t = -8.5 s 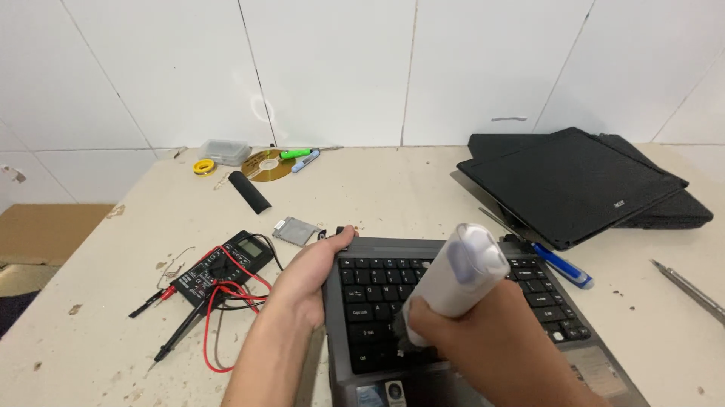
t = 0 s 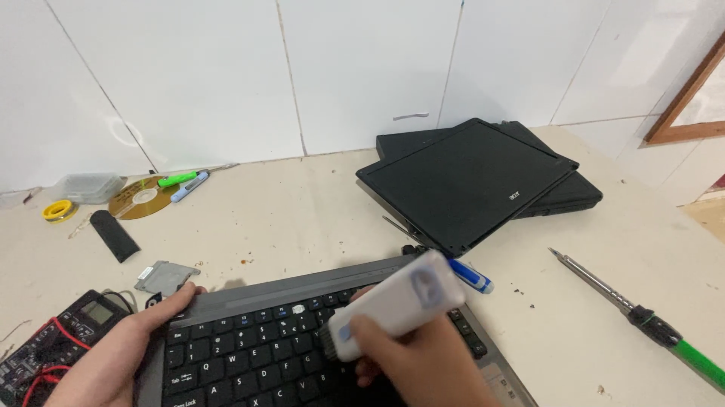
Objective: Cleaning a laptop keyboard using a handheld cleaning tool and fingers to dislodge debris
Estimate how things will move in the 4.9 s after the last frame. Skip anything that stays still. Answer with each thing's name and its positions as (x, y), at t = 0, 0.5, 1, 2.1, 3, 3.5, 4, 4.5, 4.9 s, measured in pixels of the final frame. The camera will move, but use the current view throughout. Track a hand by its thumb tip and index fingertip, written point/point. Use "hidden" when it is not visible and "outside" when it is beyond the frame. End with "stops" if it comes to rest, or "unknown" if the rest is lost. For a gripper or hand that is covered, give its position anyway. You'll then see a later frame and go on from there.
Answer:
white keyboard cleaning brush: (393, 306) (382, 308) (397, 293) (196, 293) (445, 243) (493, 274) (420, 305) hidden hidden
gray laptop base with black keyboard: hidden hidden (334, 350) (337, 349) (327, 358) (270, 343) (227, 342) (195, 349) (192, 352)
right hand: (362, 317)/(362, 311) (351, 324)/(352, 317) (347, 318)/(348, 311) (153, 318)/(184, 344) (417, 263)/(422, 252) (447, 261)/(468, 293) (394, 317)/(432, 311) (362, 324)/(359, 285) (358, 282)/(345, 259)

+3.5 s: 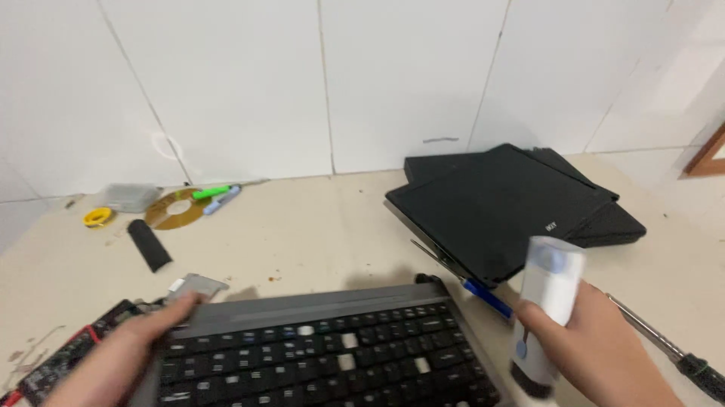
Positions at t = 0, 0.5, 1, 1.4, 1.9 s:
white keyboard cleaning brush: (546, 313) (467, 340) hidden hidden hidden
gray laptop base with black keyboard: (323, 373) (276, 368) (257, 377) (259, 380) (267, 377)
left hand: (217, 297)/(218, 290) (122, 274)/(173, 292) (74, 286)/(160, 285) (119, 374)/(101, 298) (124, 376)/(112, 299)
right hand: (497, 297)/(518, 330) (441, 351)/(478, 346) (412, 358)/(406, 316) (406, 314)/(390, 289) (409, 305)/(390, 295)

